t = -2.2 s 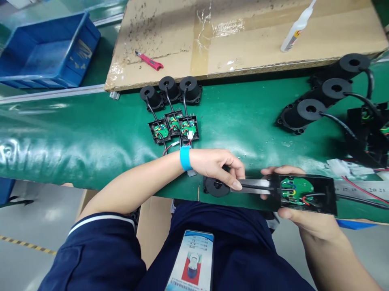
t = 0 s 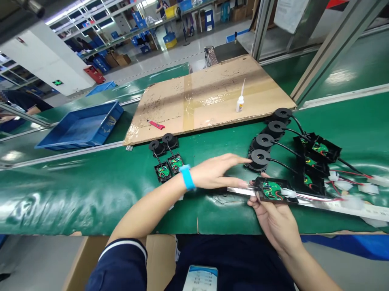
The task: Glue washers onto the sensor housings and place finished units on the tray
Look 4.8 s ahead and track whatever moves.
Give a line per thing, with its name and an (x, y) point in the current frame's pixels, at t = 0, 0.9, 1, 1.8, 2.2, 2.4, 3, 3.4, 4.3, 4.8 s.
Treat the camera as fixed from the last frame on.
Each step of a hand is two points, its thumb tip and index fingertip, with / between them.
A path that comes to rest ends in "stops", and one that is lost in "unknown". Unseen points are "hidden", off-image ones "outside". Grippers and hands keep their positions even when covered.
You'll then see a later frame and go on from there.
black sensor housing with cabled circuit box: (275, 191) (277, 197) (276, 197) (276, 200) (274, 199) (273, 204) (276, 197) (276, 210) (269, 208) (269, 208)
left hand: (252, 192)/(258, 166) (239, 193)/(240, 201) (237, 194)/(238, 203) (234, 205)/(230, 208) (235, 208)/(233, 210) (237, 209)/(238, 211) (243, 206)/(239, 209) (238, 211)/(234, 215) stops
right hand: (258, 192)/(260, 180) (260, 208)/(266, 184) (261, 209)/(264, 185) (260, 215)/(266, 189) (260, 213)/(264, 189) (257, 219)/(261, 193) (262, 212)/(265, 185) (260, 223)/(267, 196) (261, 227)/(263, 196) (260, 227)/(262, 197)

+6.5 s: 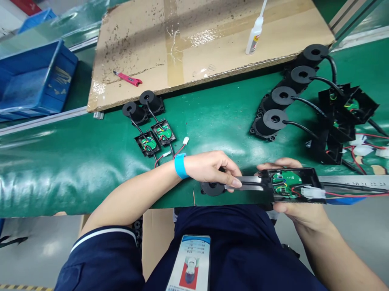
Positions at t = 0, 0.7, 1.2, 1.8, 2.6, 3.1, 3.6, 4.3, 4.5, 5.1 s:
black sensor housing with cabled circuit box: (292, 185) (289, 182) (288, 181) (293, 179) (291, 180) (290, 180) (288, 183) (283, 183) stops
left hand: (242, 189)/(239, 191) (243, 189)/(238, 192) (241, 188)/(238, 191) (245, 187)/(236, 191) (242, 187)/(238, 190) (241, 188)/(238, 190) (258, 190)/(245, 194) (256, 194)/(245, 194) (255, 189)/(245, 194) (255, 189)/(246, 193)
right hand: (271, 207)/(274, 163) (270, 202)/(274, 165) (271, 202)/(274, 166) (272, 202)/(274, 167) (270, 203)/(273, 165) (273, 201)/(274, 166) (269, 203)/(273, 167) (265, 204)/(269, 167) (265, 203)/(269, 167) (262, 203)/(268, 169)

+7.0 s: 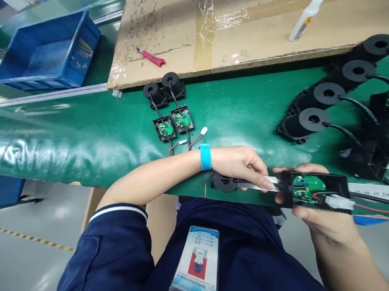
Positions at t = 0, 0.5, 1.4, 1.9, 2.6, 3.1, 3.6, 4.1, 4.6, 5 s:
black sensor housing with cabled circuit box: (316, 192) (319, 189) (372, 184) (372, 184) (372, 184) (372, 184) hidden hidden hidden hidden
black sensor housing with cabled circuit box: (182, 119) (182, 119) (182, 119) (186, 124) (275, 158) (284, 167) (285, 173) (288, 176) (293, 181) (294, 182)
left hand: (281, 197)/(264, 193) (227, 196)/(239, 173) (250, 114)/(277, 107) (179, 107)/(186, 110) (254, 150)/(251, 146) (241, 182)/(244, 145) (241, 170)/(240, 175) (241, 179)/(232, 185) (239, 193)/(231, 187) (237, 190)/(233, 188)
right hand: (292, 208)/(298, 171) (291, 204)/(295, 166) (319, 210)/(310, 198) (331, 211)/(314, 195) (311, 170)/(287, 140) (278, 178)/(287, 144) (266, 187)/(280, 151) (272, 190)/(279, 159) (278, 197)/(283, 158) (284, 198)/(279, 162)

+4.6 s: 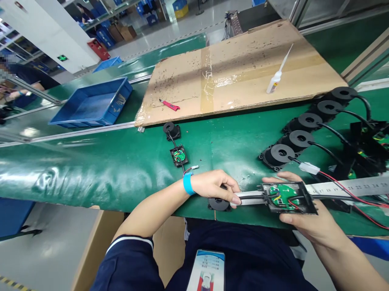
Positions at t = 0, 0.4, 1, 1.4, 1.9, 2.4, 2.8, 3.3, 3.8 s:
black sensor housing with cabled circuit box: (288, 197) (289, 198) (288, 199) (289, 197) (293, 210) (291, 208) (290, 208) (290, 206) (290, 204)
left hand: (245, 208)/(238, 205) (243, 207)/(240, 206) (243, 205)/(239, 207) (245, 205)/(239, 207) (242, 212)/(238, 212) (243, 211)/(238, 210) (243, 211)/(239, 211) (243, 211)/(238, 210) (235, 228)/(245, 196)
right hand: (278, 211)/(277, 178) (283, 212)/(275, 181) (279, 211)/(276, 184) (281, 212)/(276, 180) (283, 225)/(281, 194) (282, 222)/(281, 192) (283, 220)/(281, 192) (283, 220)/(279, 189) (279, 219)/(278, 188)

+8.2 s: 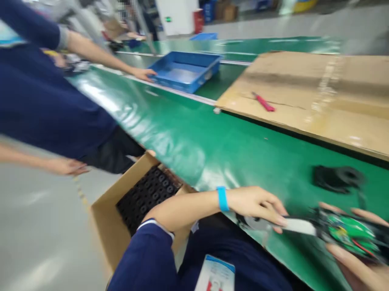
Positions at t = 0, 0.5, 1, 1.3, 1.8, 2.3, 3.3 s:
black sensor housing with cabled circuit box: (351, 234) (369, 252) (375, 260) (378, 266) (380, 267) stops
left hand: (293, 229)/(286, 225) (303, 241)/(289, 233) (310, 232)/(299, 240) (293, 227)/(302, 241) (300, 233)/(301, 241) (294, 239)/(295, 237) (296, 238)/(294, 239)
right hand: (329, 244)/(348, 220) (348, 260)/(352, 229) (341, 264)/(351, 234) (345, 269)/(354, 236) (346, 270)/(357, 238) (346, 270)/(359, 239) (346, 272)/(355, 239)

